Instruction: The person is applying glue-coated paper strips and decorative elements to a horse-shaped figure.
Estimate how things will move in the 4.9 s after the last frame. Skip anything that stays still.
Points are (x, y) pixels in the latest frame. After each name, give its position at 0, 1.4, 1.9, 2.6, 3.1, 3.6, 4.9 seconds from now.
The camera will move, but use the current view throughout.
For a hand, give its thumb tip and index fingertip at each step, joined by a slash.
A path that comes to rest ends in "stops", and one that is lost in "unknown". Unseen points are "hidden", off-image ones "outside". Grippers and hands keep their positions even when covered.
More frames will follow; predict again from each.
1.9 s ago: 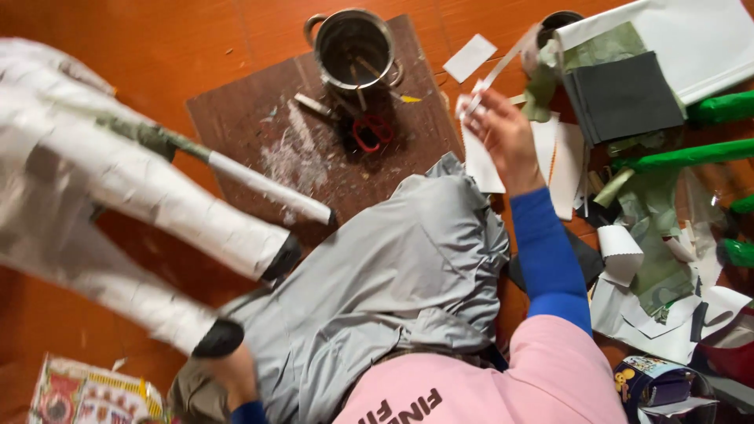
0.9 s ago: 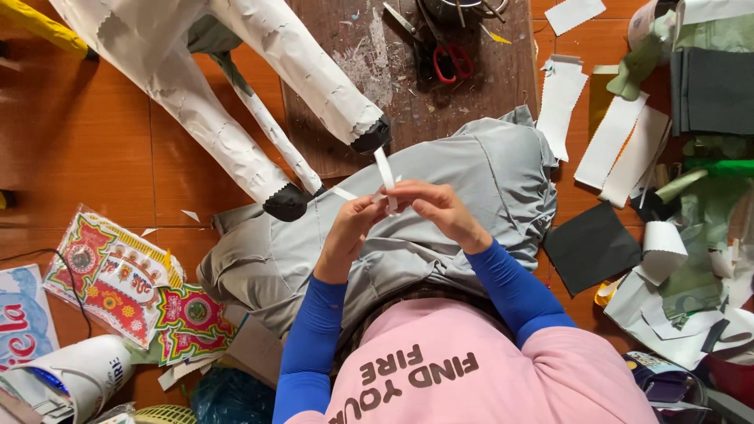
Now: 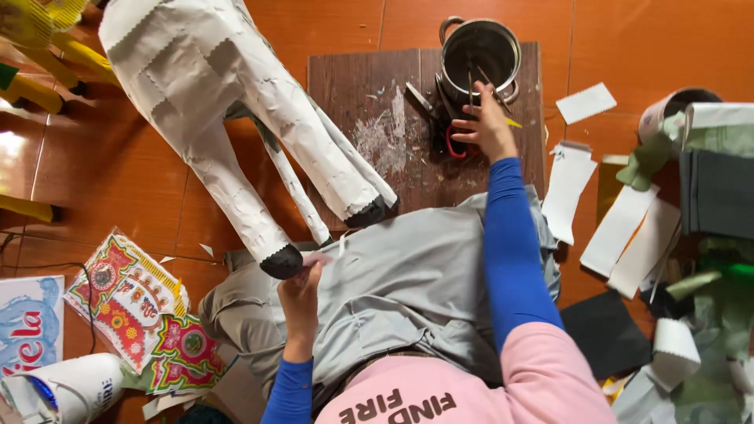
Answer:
fringed white paper strip: (328, 251) (355, 256) (353, 241) (357, 246) (363, 244) (368, 249) (213, 62)
wooden glue brush: (470, 82) (456, 96) (393, 215) (345, 269) (424, 104) (450, 91) hidden
left hand: (318, 266)/(321, 262) (344, 258)/(349, 248) (344, 245)/(347, 232) (347, 248)/(349, 236) (350, 250)/(353, 238) (356, 255)/(361, 246) (184, 169)/(170, 142)
right hand: (490, 89)/(474, 89) (473, 125)/(462, 131) (473, 231)/(465, 220) (436, 272)/(428, 262) (463, 134)/(459, 116) (476, 120)/(476, 104) (195, 40)/(197, 35)

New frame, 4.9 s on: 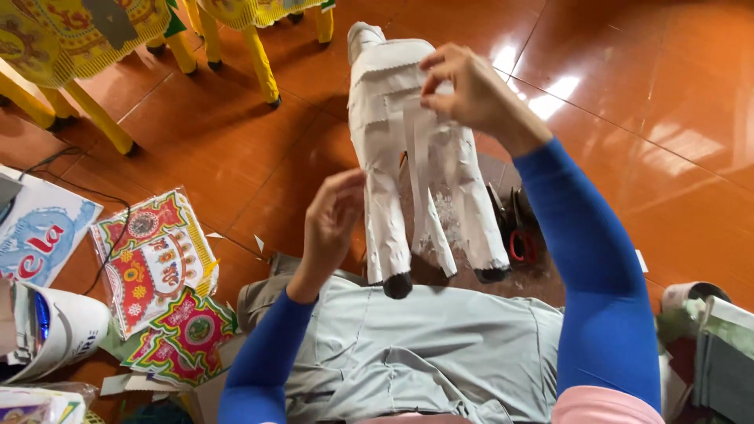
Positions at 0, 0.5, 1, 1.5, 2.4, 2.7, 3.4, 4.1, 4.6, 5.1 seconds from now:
white paper horse figure: (406, 118) (414, 103) (414, 98) (408, 108) (413, 113) (372, 104) (227, 154) (317, 117) stops
fringed white paper strip: (422, 124) (407, 64) (406, 68) (494, 179) stops
left hand: (359, 199)/(362, 172) (386, 73)/(387, 43) (390, 77)/(394, 43) (358, 93)/(356, 57) (367, 237)/(349, 229) (255, 218)/(221, 217) (250, 241)/(229, 237) (346, 273)/(339, 255) (436, 374)/(438, 369) (432, 364)/(433, 360)
right hand: (424, 104)/(427, 102) (412, 47)/(415, 37) (408, 42)/(409, 22) (485, 62)/(474, 49) (431, 312)/(400, 265) (396, 226)/(391, 210) (351, 191)/(352, 179) (397, 282)/(396, 274) (547, 329)/(547, 332) outside/(552, 423)

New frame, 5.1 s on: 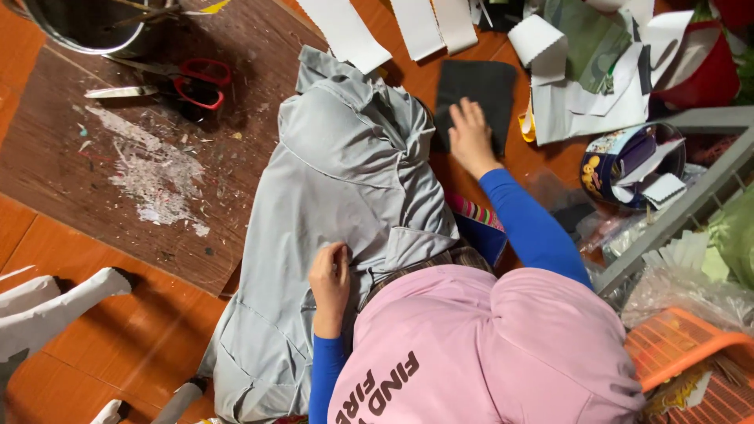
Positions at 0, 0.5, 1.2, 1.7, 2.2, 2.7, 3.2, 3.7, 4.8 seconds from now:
black paper square: (475, 104) (477, 139) (482, 131) stops
notched yellow paper strip: hidden hidden hidden (401, 75) (431, 60) (474, 20) stops
white serrated paper piece: hidden hidden hidden hidden hidden hidden hidden (377, 116) (390, 76)
right hand: (455, 126)/(455, 106) (447, 109)/(444, 100) (396, 52)/(400, 42) (404, 73)/(407, 69) (472, 52)/(475, 46) (371, 116)/(360, 104) (368, 122)/(367, 119) (396, 82)/(392, 79) (412, 66)/(417, 56)

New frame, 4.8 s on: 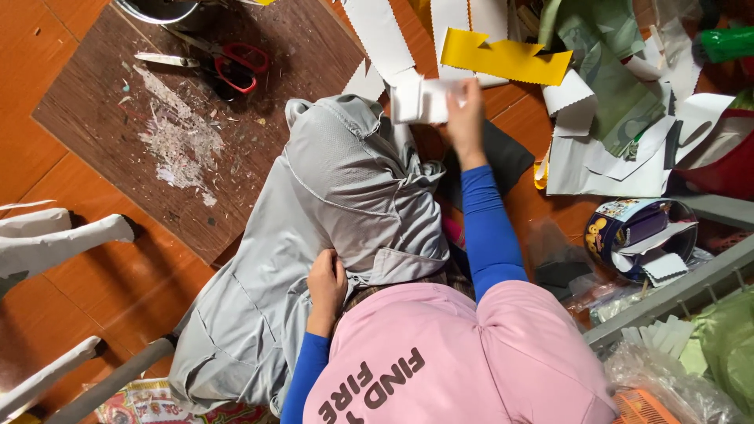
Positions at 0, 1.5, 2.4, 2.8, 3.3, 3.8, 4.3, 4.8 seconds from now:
white-backed yellow paper strip: (364, 82) (364, 82) (376, 77) (442, 53) (357, 241) (398, 274) (403, 276) (387, 281)
white serrated paper piece: (426, 100) outside stops
white serrated paper piece: (403, 139) (403, 139) (403, 139) (403, 139) (403, 139) (414, 135) (469, 18) (424, 38)
left hand: (339, 259)/(336, 254) (340, 254)/(338, 250) (341, 256)/(339, 254) (341, 258)/(340, 255) (342, 224)/(339, 202) (388, 263)/(399, 254) (398, 270)/(410, 262) (378, 289)/(382, 283)
right hand: (447, 95)/(454, 86) (406, 61)/(398, 43) (390, 90)/(384, 89) (447, 53)/(448, 51) (386, 246)/(369, 227) (413, 142)/(419, 131) (473, 19)/outside (431, 3)/outside

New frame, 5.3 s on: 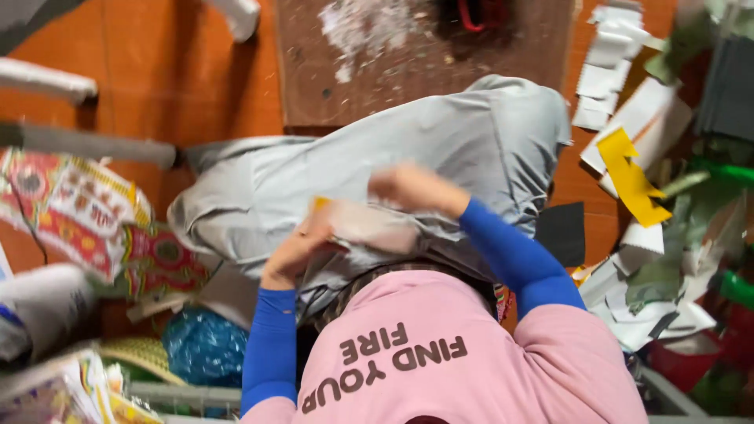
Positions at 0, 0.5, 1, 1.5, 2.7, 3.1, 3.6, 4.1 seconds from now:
white-backed yellow paper strip: (365, 224) (274, 189) (331, 242) (270, 259) (309, 148) (294, 150) (265, 115) (298, 128)
left hand: (328, 227)/(340, 213) (247, 209)/(259, 187) (303, 255)/(317, 243) (239, 267)/(260, 251) (266, 127)/(280, 109) (251, 134)/(261, 119) (232, 111)/(240, 90) (263, 122)/(269, 98)
right hand: (401, 200)/(390, 191) (353, 290)/(350, 284) (365, 249)/(357, 209) (324, 304)/(308, 299) (400, 72)/(385, 49) outside outside outside

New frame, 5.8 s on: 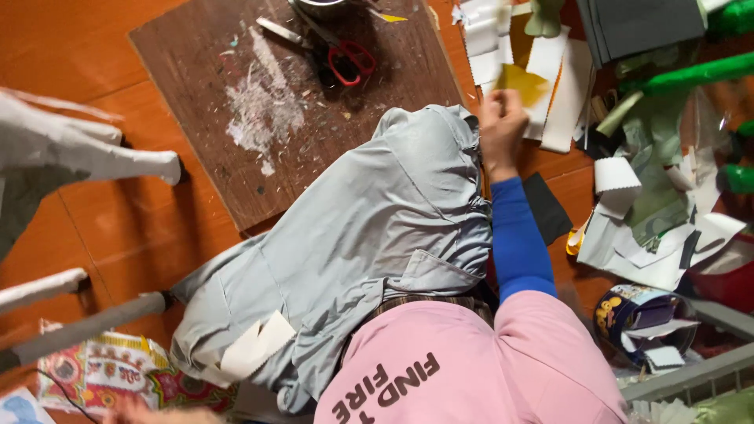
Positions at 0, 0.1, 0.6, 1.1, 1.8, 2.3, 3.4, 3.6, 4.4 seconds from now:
wooden glue brush: (503, 59) (413, 86) (276, 242) (244, 232) (257, 221) (268, 208) (273, 238) (270, 238) outside
notched yellow paper strip: (521, 86) (458, 87) (318, 254) (233, 291) (222, 286) (182, 271) (184, 267) (197, 257) (224, 249)
left hand: (140, 418)/(135, 409) (135, 351)/(134, 346) (297, 251)/(274, 230) (202, 250)/(190, 235) (221, 262)/(179, 238) (153, 279)/(155, 254) (198, 263)/(188, 247) (190, 259)/(194, 250) (231, 253)/(210, 233)
right hand: (492, 93)/(489, 99) (430, 119)/(429, 121) (315, 238)/(309, 229) (309, 233)/(289, 226) (315, 222)/(296, 219) (326, 211)/(310, 208) (322, 228)/(305, 229) (320, 228)/(303, 227) (380, 8)/(376, 1)

